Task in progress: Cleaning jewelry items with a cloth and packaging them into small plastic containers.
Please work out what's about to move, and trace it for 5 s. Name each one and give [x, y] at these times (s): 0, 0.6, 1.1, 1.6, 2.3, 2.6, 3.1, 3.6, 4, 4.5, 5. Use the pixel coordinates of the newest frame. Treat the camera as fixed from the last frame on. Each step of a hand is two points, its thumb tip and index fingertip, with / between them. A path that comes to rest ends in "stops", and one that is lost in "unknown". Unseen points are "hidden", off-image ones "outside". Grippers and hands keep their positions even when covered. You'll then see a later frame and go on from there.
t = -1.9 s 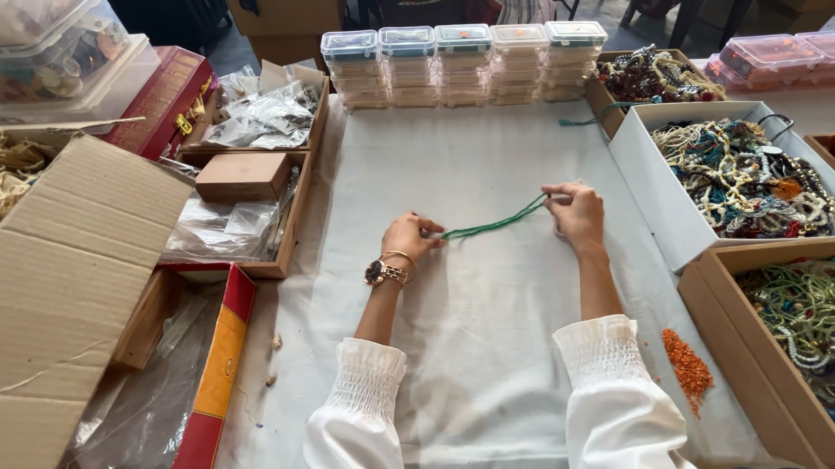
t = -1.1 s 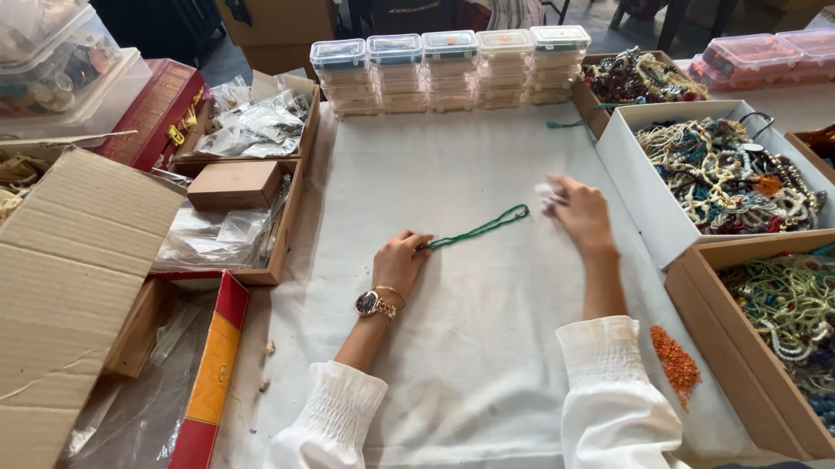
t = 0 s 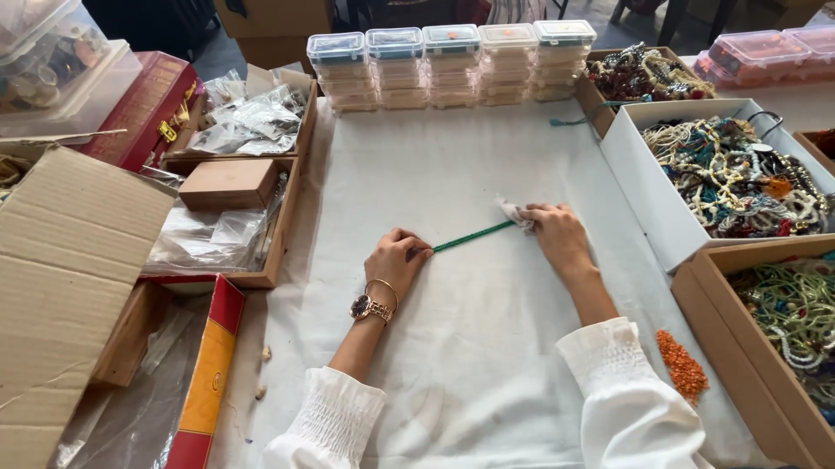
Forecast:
green bead necklace: [480, 233] [478, 231] [501, 217] [463, 241] [504, 229] [487, 238] [484, 239] [481, 238] [500, 231] [481, 241] [484, 238]
pale pink cloth: [517, 214] [518, 216] [446, 238] [460, 222] [439, 239] [515, 214] [507, 221] [509, 207] [442, 249] [482, 222] [513, 215]
left hand: [429, 251]/[426, 252] [425, 245]/[423, 243] [445, 263]/[446, 246] [445, 265]/[443, 252] [438, 258]/[431, 250] [437, 256]/[429, 248] [436, 256]/[429, 250] [437, 256]/[434, 250] [435, 256]/[434, 243] [436, 255]/[432, 247] [436, 255]/[430, 249]
right hand: [526, 223]/[516, 215] [534, 222]/[529, 212] [469, 244]/[456, 230] [479, 239]/[467, 228] [465, 253]/[449, 243] [521, 226]/[515, 219] [514, 232]/[510, 226] [531, 218]/[527, 211] [465, 251]/[452, 243] [503, 234]/[488, 224] [525, 224]/[517, 216]

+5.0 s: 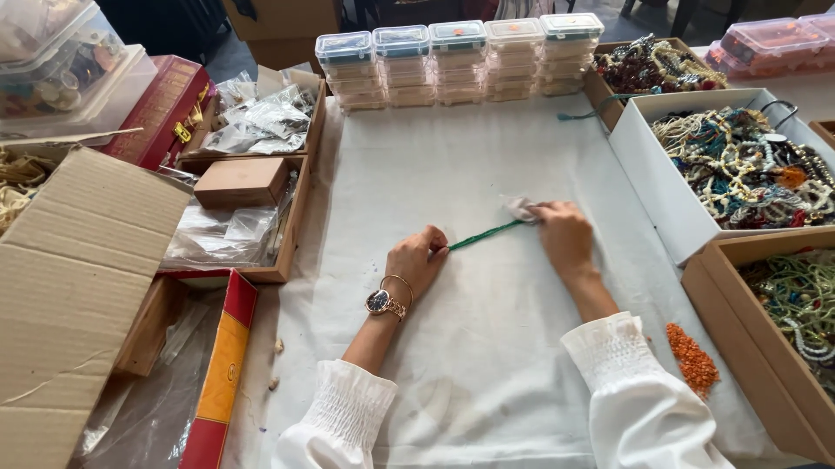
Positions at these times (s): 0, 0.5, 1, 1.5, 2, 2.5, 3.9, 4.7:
green bead necklace: [492, 232] [492, 231] [468, 242] [490, 232] [484, 232] [517, 221] [538, 226] [478, 237]
pale pink cloth: [521, 208] [521, 208] [468, 233] [506, 207] [497, 215] [453, 237] [584, 217] [584, 217]
left hand: [444, 249]/[439, 242] [444, 250]/[439, 240] [444, 250]/[438, 241] [445, 250]/[440, 240] [444, 250]/[440, 238] [445, 250]/[440, 238] [448, 259]/[464, 253] [456, 256]/[458, 251]
right hand: [533, 217]/[524, 209] [532, 216]/[524, 213] [492, 239]/[486, 233] [522, 221]/[517, 211] [516, 226]/[508, 219] [477, 247]/[466, 239] [484, 237]/[482, 234] [484, 236]/[483, 231]

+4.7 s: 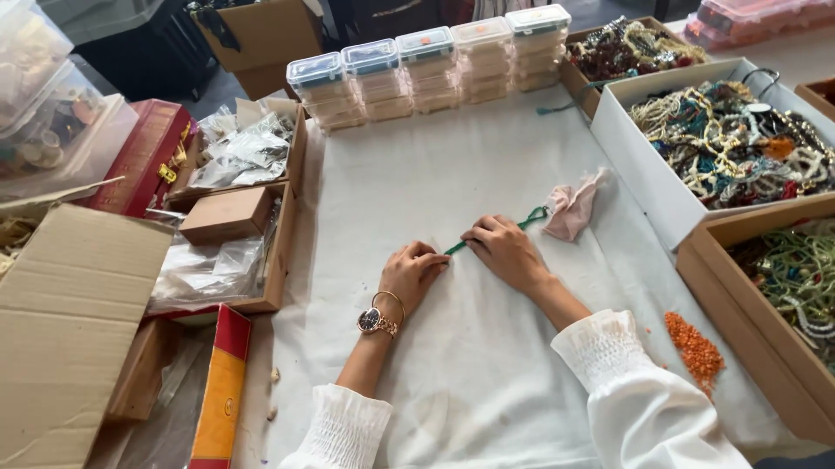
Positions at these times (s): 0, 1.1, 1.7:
green bead necklace: [463, 244] [475, 249] [434, 272]
right hand: [469, 242]/[468, 237] [460, 256]/[462, 252] [440, 298]/[433, 297]

